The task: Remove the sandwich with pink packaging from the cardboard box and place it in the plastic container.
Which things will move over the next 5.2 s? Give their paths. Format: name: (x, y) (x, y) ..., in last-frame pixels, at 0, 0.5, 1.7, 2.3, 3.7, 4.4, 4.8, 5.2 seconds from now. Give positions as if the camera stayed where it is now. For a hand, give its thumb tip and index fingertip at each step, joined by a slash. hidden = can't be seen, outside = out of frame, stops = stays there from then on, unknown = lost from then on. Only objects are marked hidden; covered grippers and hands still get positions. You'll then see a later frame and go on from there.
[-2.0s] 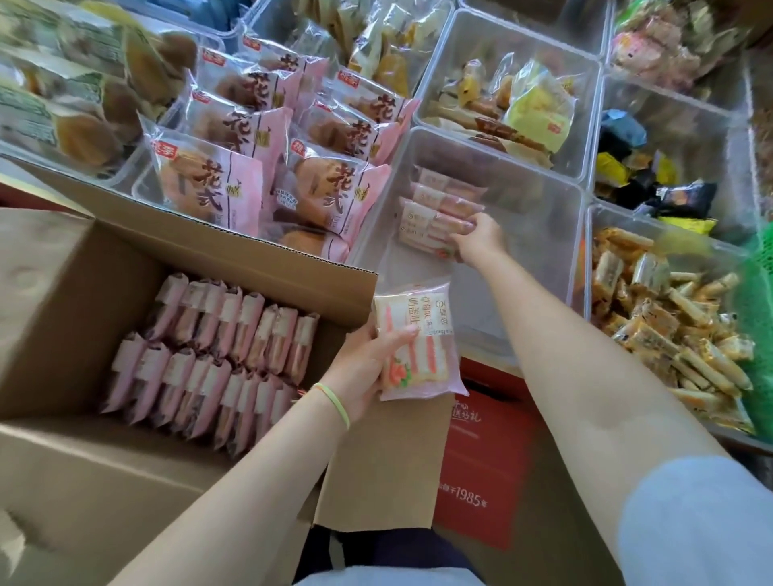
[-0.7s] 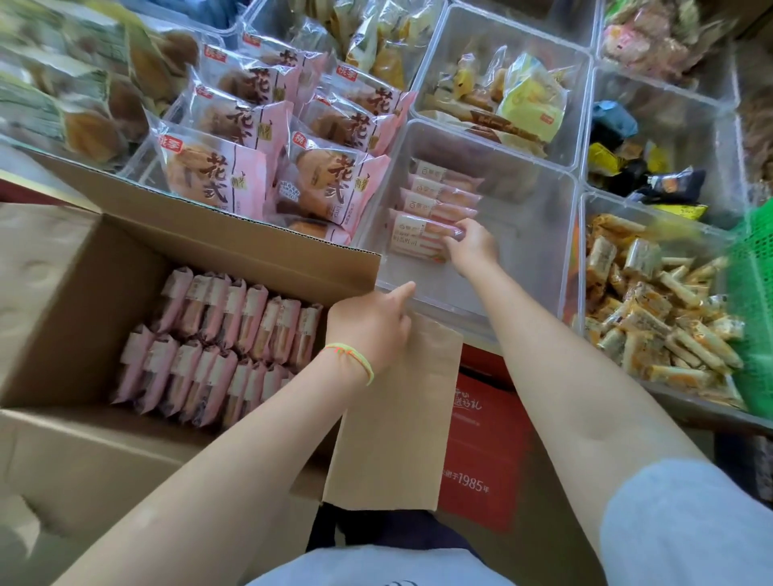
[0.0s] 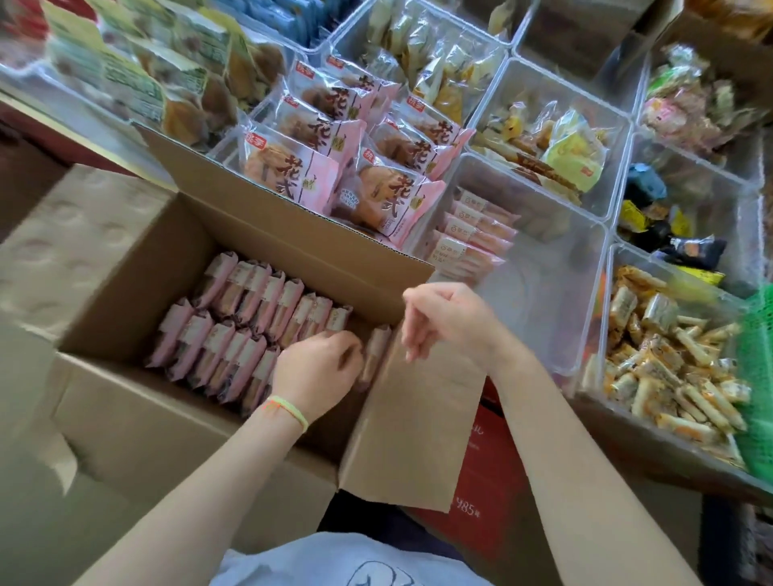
pink-wrapped sandwich: (335, 324) (328, 326) (404, 330) (478, 269) (461, 263) stops
pink-wrapped sandwich: (315, 319) (315, 319) (357, 348) (418, 363) (517, 273) (444, 286) stops
left hand: (358, 352)/(357, 350) (255, 384)/(249, 399) (367, 339)/(381, 324) (421, 333)/(430, 340) (454, 321)/(462, 321) (413, 356)/(423, 340) (344, 368)/(352, 366) (253, 390)/(243, 409)
right hand: (407, 295)/(408, 328) (311, 336)/(324, 324) (401, 347)/(394, 302) (494, 276)/(494, 261) (547, 294)/(546, 291) (472, 286)/(474, 283) (438, 309)/(421, 310) (306, 362)/(326, 357)

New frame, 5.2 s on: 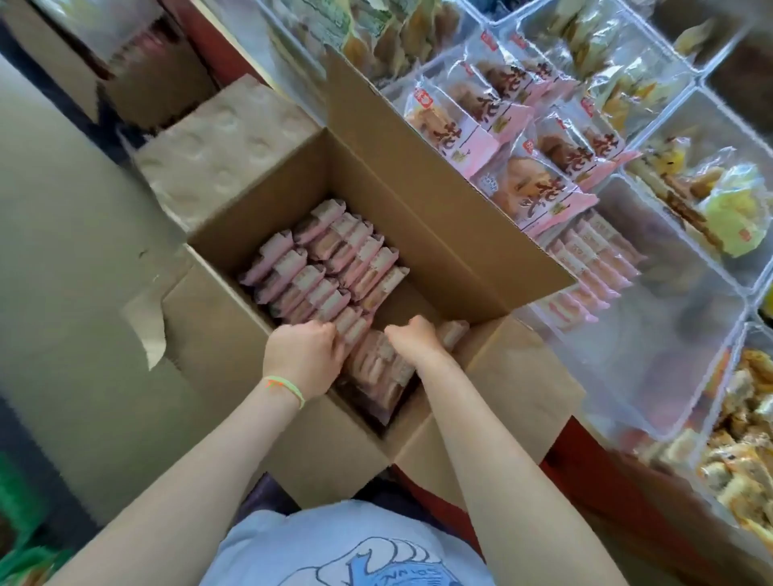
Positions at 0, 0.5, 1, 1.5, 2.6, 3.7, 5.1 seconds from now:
pink-wrapped sandwich: (377, 369) (376, 375) (367, 376) (416, 380) (574, 312) (560, 314) (560, 314)
pink-wrapped sandwich: (354, 332) (362, 336) (368, 339) (402, 310) (525, 374) (711, 311) (665, 294)
left hand: (340, 338)/(324, 351) (339, 331)/(328, 346) (341, 333)/(329, 346) (396, 282)/(385, 293) (523, 368)/(517, 359) (602, 316)/(585, 304) (616, 331)/(599, 338)
right hand: (390, 329)/(404, 332) (377, 339)/(390, 351) (356, 339)/(364, 341) (409, 319)/(415, 296) (589, 328)/(576, 314) (706, 308)/(722, 311) (655, 321)/(650, 335)

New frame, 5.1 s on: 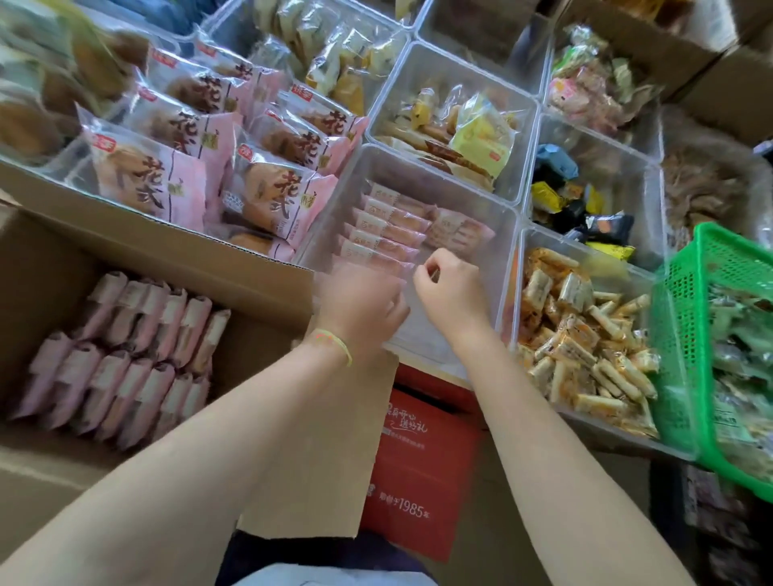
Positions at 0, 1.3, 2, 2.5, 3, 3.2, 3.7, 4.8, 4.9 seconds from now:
pink-wrapped sandwich: hidden (248, 428) (200, 411) (374, 364) (471, 246) (455, 232) (441, 243) (456, 245) (456, 245)
left hand: (395, 292)/(386, 305) (152, 438)/(150, 467) (135, 371)/(239, 393) (389, 355)/(396, 342) (421, 325)/(390, 308) (418, 339)/(378, 302) (410, 328)/(384, 262) (235, 405)/(241, 402) (173, 430)/(179, 432)
right hand: (426, 267)/(428, 281) (216, 452)/(264, 406) (214, 438)/(178, 399) (393, 343)/(380, 359) (477, 251)/(499, 244) (478, 240)/(483, 225) (469, 238)/(469, 218) (254, 350)/(265, 389) (200, 373)/(224, 400)

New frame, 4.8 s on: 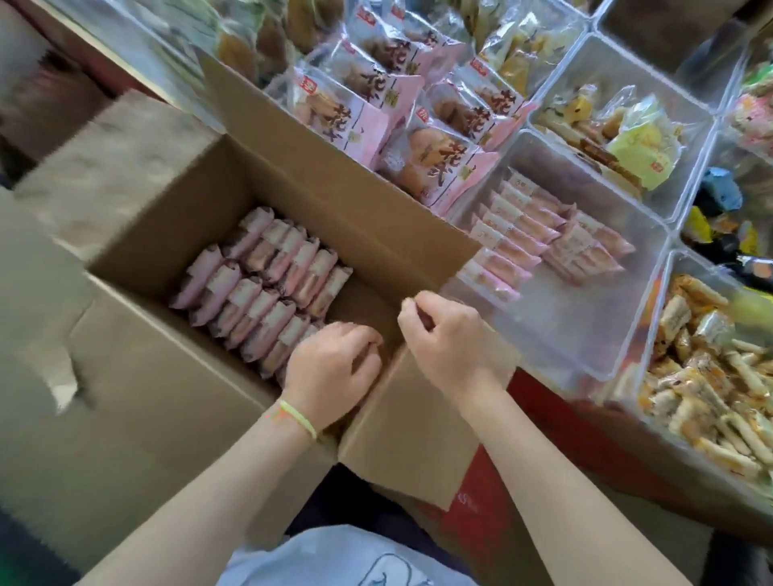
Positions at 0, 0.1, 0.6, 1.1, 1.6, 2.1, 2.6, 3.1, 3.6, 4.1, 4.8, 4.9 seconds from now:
pink-wrapped sandwich: hidden hidden (304, 327) (326, 334) (375, 333) (564, 341) (589, 244) (564, 257) hidden hidden hidden (587, 261)
pink-wrapped sandwich: hidden hidden (288, 324) (308, 327) (331, 330) (453, 361) (512, 323) (502, 323) (557, 270) (558, 266) (551, 270) (558, 270)
left hand: (372, 345)/(372, 344) (312, 351)/(311, 355) (273, 342)/(262, 361) (277, 345)/(263, 363) (336, 290)/(346, 307) (474, 325)/(479, 351) (555, 291)/(526, 309) (521, 288)/(519, 305) (559, 259)/(552, 256) (545, 336)/(515, 300) stops
right hand: (409, 299)/(425, 334) (350, 307)/(368, 336) (289, 342)/(286, 352) (291, 346)/(305, 347) (343, 324)/(346, 317) (567, 332)/(549, 329) (604, 265)/(629, 238) (593, 256)/(590, 245) (579, 267)/(584, 263) (586, 273)/(586, 252) (577, 281)/(583, 251) (581, 275)/(590, 257)

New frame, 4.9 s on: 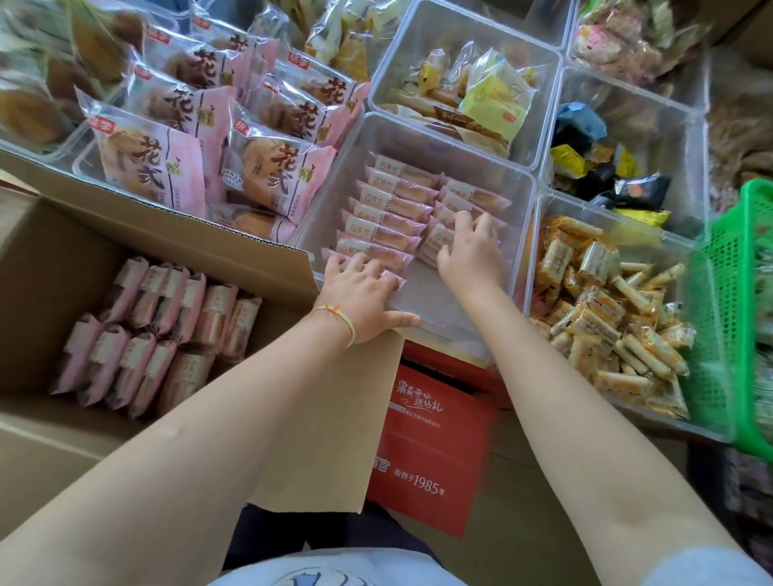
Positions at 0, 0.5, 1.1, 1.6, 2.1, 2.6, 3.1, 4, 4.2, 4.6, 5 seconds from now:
pink-wrapped sandwich: (239, 327) (239, 327) (239, 328) (244, 325) (212, 377) (423, 323) (439, 241) hidden hidden hidden (440, 251)
pink-wrapped sandwich: (214, 318) (214, 318) (214, 318) (212, 313) (170, 343) (303, 386) (362, 339) (411, 272) (456, 250) (428, 269) (426, 274)
left hand: (420, 315)/(394, 288) (202, 394)/(214, 392) (148, 400)/(136, 418) (150, 400)/(137, 416) (123, 325)/(158, 330) (301, 331)/(327, 350) (350, 281)/(376, 312) (388, 261)/(397, 259) (371, 309)/(376, 295) (364, 327)/(373, 295) (364, 330)/(379, 287)
right hand: (453, 245)/(458, 225) (236, 356)/(235, 373) (193, 321)/(218, 314) (196, 331)/(211, 328) (170, 358)/(178, 350) (411, 316)/(409, 251) (460, 242)/(457, 228) (410, 270)/(426, 245) (462, 249)/(473, 223) (450, 268)/(439, 245) (452, 271)/(434, 239)

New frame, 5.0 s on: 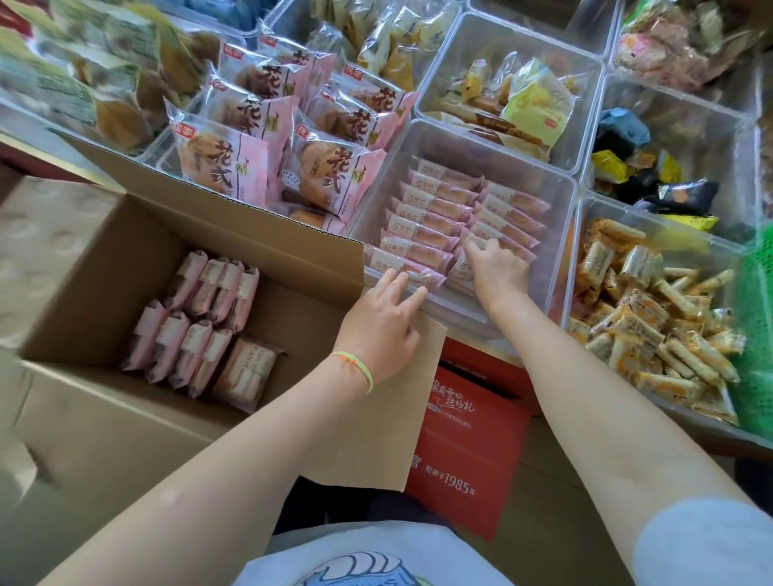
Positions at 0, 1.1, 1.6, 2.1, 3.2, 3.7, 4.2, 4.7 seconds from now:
pink-wrapped sandwich: (245, 373) (244, 374) (230, 360) (252, 363) (540, 295) (461, 284) (467, 297) (468, 294)
pink-wrapped sandwich: (210, 361) (210, 361) (215, 346) (226, 365) (380, 323) (389, 314) (415, 276) (413, 254)
open cardboard box: (208, 336) (223, 331) (217, 324) (214, 331) (203, 331) stops
left hand: (408, 321)/(423, 281) (125, 345)/(121, 361) (131, 345)/(109, 360) (127, 337)/(112, 355) (389, 274)/(407, 313) (398, 280)/(414, 305) (413, 241)/(431, 264) (410, 224)/(423, 239)
right hand: (491, 270)/(474, 239) (226, 375)/(257, 373) (192, 348)/(207, 365) (209, 358)/(250, 362) (524, 290)/(541, 275) (482, 280)/(471, 268) (489, 282)/(483, 273) (479, 278)/(475, 260)

